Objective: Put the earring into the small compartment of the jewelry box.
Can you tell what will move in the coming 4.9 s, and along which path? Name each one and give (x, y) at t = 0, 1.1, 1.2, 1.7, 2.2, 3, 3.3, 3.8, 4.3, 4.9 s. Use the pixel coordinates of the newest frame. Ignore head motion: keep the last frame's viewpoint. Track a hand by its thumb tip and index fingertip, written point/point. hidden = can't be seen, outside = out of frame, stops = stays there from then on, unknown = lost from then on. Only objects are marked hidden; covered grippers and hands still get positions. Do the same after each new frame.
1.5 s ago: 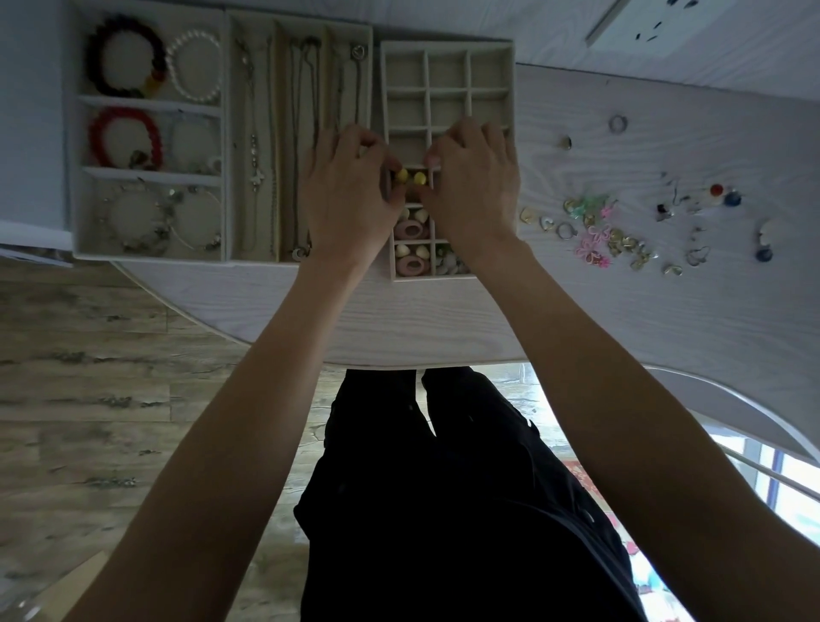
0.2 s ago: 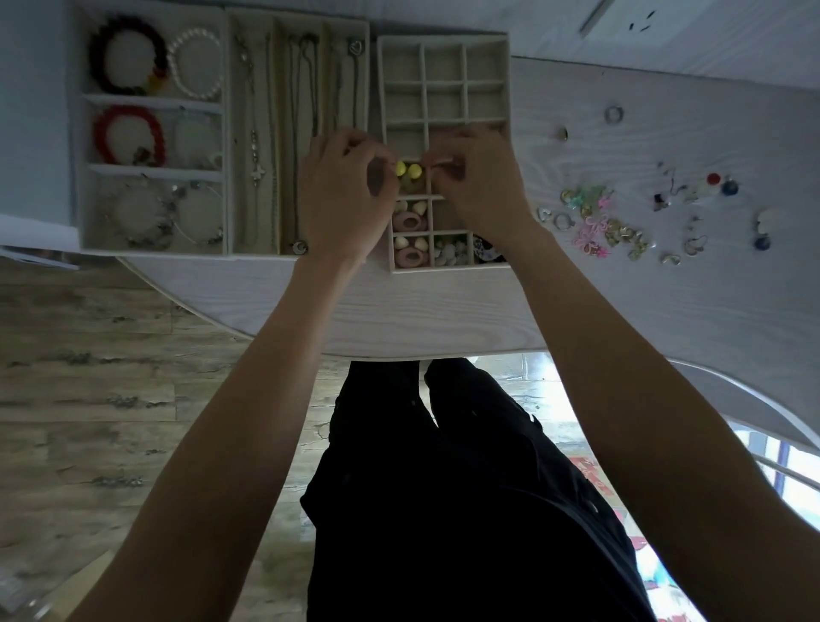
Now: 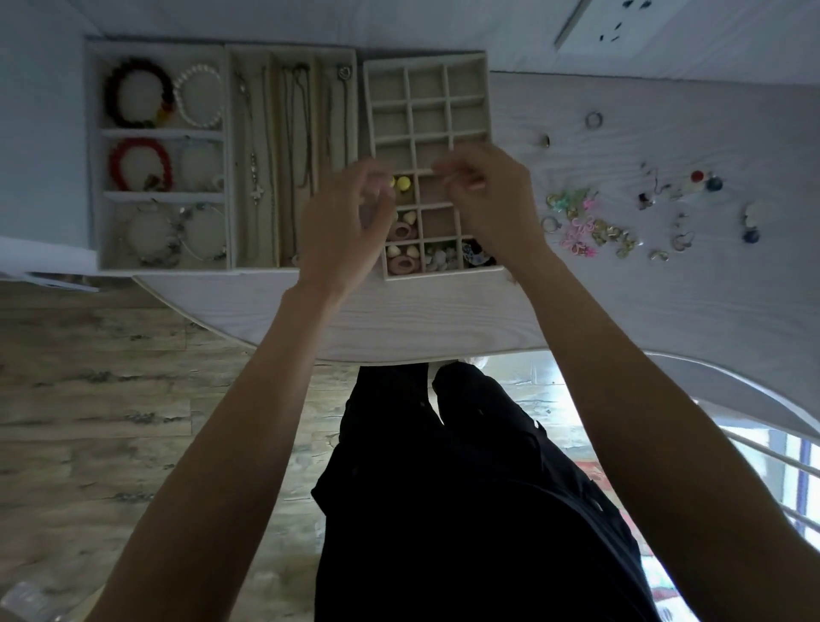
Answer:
pink openwork earring: (579, 236) (584, 249) (583, 248) (599, 226) (476, 221) (438, 225) stops
left hand: (388, 183)/(390, 170) (572, 248)/(577, 237) (570, 246)/(573, 234) (589, 219)/(585, 221) (481, 228)/(473, 211) (412, 227)/(421, 210) (419, 245)/(422, 230) (419, 239)/(424, 226) (407, 250)/(423, 232) (414, 239)/(424, 226)
right hand: (453, 178)/(435, 168) (587, 257)/(590, 240) (588, 247)/(591, 239) (622, 228)/(618, 224) (484, 226)/(488, 212) (479, 207)/(465, 211) (468, 223)/(451, 221) (458, 224)/(455, 225) (469, 230)/(452, 226) (462, 240)/(456, 230)

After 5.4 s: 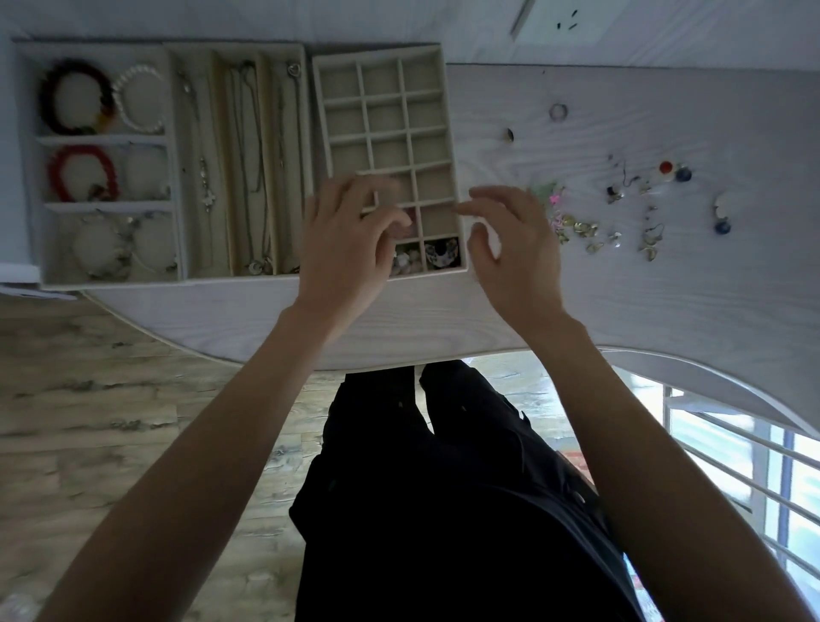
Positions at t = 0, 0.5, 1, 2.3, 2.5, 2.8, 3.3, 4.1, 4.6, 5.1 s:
pink openwork earring: (555, 199) (554, 210) (553, 216) (402, 216) (399, 221) stops
left hand: (382, 224)/(397, 221) (529, 205)/(534, 178) (535, 211)/(529, 189) (397, 202)/(397, 199) (395, 206)/(397, 205) (384, 201)/(381, 196) (371, 222)/(382, 220) (376, 229)/(389, 222) (365, 206)/(374, 206) (375, 223)/(389, 220)
right hand: (486, 222)/(463, 206) (552, 231)/(555, 196) (546, 213)/(565, 206) (414, 218)/(415, 210) (409, 225)/(412, 213) (406, 226)/(414, 218) (422, 241)/(412, 232) (420, 240)/(416, 234) (402, 226)/(406, 224) (412, 223)/(415, 224)

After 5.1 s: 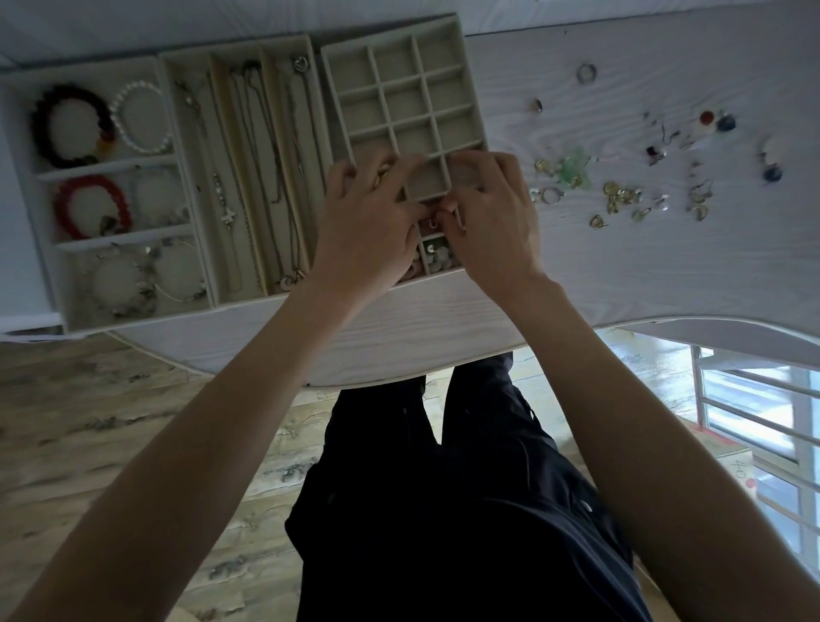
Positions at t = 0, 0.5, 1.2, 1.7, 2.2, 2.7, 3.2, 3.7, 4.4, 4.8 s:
left hand: (411, 219)/(422, 214) (429, 195)/(425, 187) (428, 205)/(428, 213) (436, 210)/(427, 216) (419, 203)/(415, 202) (413, 199)/(409, 197) (406, 201)/(409, 193) (417, 217)/(427, 220) (413, 220)/(422, 223) (414, 223)/(429, 213)
right hand: (447, 214)/(450, 214) (456, 197)/(452, 182) (459, 210)/(452, 207) (466, 222)/(460, 224) (463, 214)/(465, 211) (435, 216)/(448, 207) (441, 214)/(455, 202) (502, 208)/(483, 207) (462, 223)/(451, 224) (475, 220)/(464, 222)

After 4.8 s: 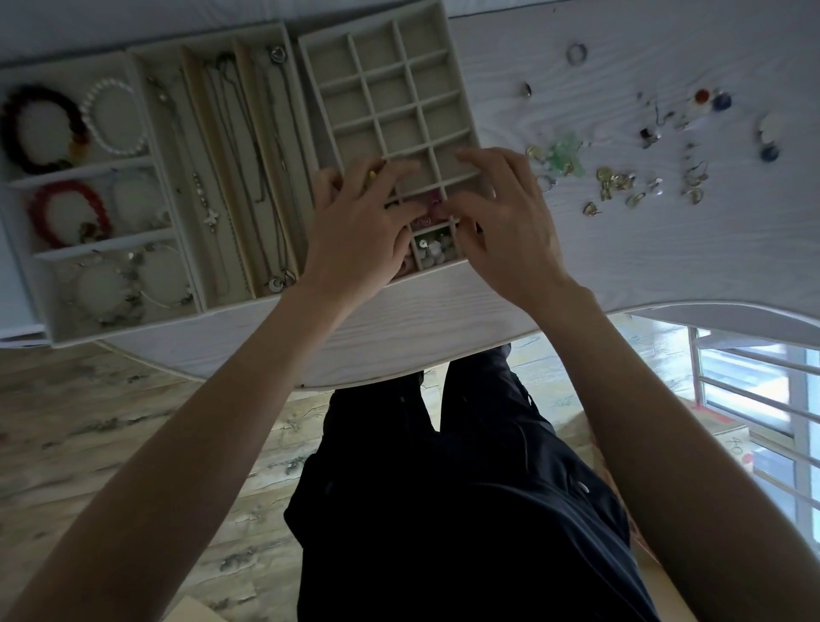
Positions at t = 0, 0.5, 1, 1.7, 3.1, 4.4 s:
green flower earring: (564, 155) (564, 155) (564, 155) (564, 155) (466, 147) (464, 154)
left hand: (403, 218)/(418, 206) (404, 212)/(427, 200) (390, 221)/(409, 215) (515, 198)/(519, 190) (455, 139)/(458, 127) (439, 154)/(443, 156)
right hand: (465, 213)/(454, 215) (481, 200)/(464, 201) (444, 199)/(442, 207) (581, 208)/(563, 196) (479, 142)/(477, 137) (500, 152)/(483, 164)

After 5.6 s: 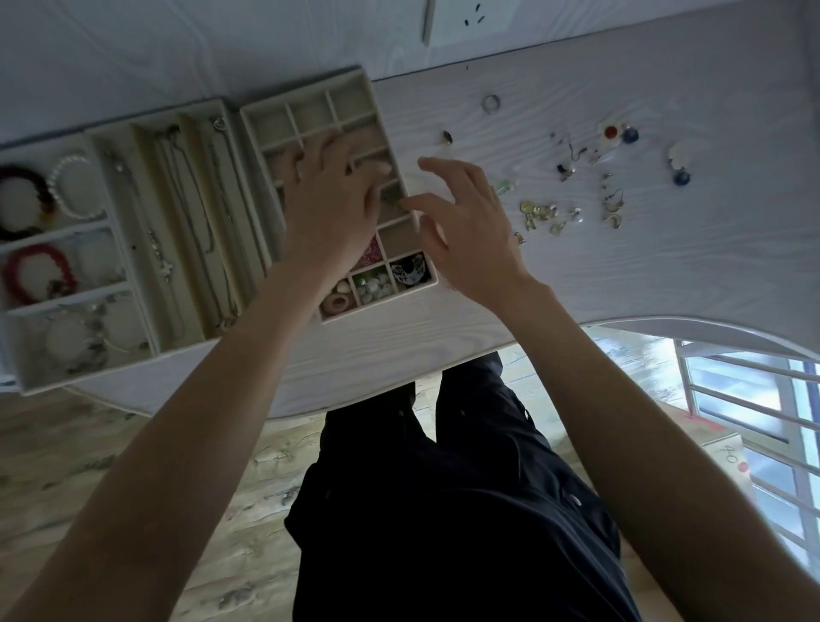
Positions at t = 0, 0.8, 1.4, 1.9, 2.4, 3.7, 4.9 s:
green flower earring: (505, 187) (516, 194) (401, 189) (390, 200) (387, 207) (379, 207) (387, 210)
left hand: (372, 179)/(378, 168) (501, 176)/(491, 173) (380, 193)/(380, 176) (349, 198)/(359, 182) (368, 214)/(375, 218) (352, 184)/(343, 187) (375, 198)/(374, 191)
right hand: (428, 217)/(413, 210) (521, 178)/(513, 175) (418, 198)/(422, 196) (422, 215)/(414, 204) (401, 230)/(386, 223) (395, 206)/(392, 219) (408, 224)/(408, 222)

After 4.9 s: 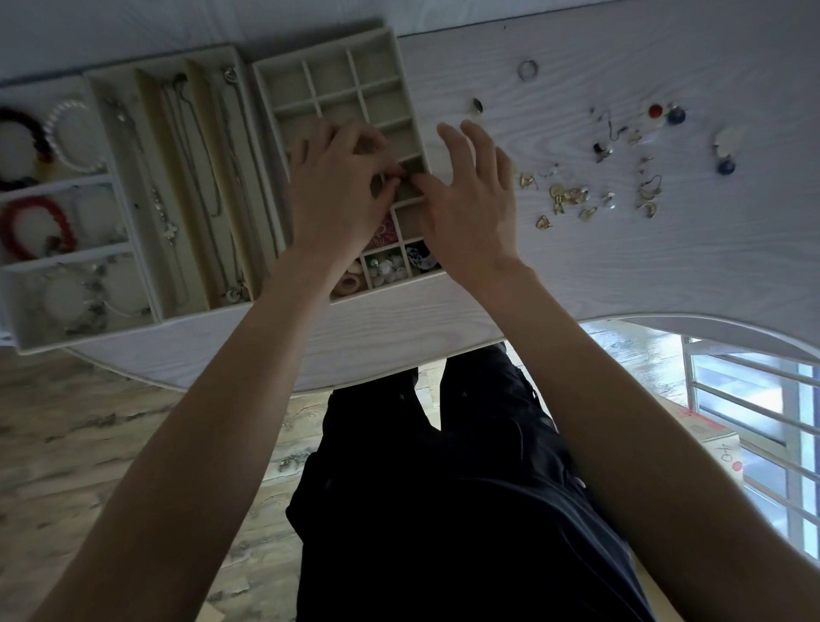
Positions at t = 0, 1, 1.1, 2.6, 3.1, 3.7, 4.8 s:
left hand: (396, 168)/(394, 161) (365, 182)/(369, 172) (364, 181)/(368, 171) (375, 191)/(391, 187) (354, 176)/(373, 160) (590, 189)/(593, 154) (441, 207)/(439, 197)
right hand: (429, 199)/(428, 197) (417, 170)/(420, 162) (424, 173)/(427, 155) (423, 186)/(423, 200) (478, 167)/(456, 163) (652, 214)/(645, 186) (477, 210)/(481, 204)

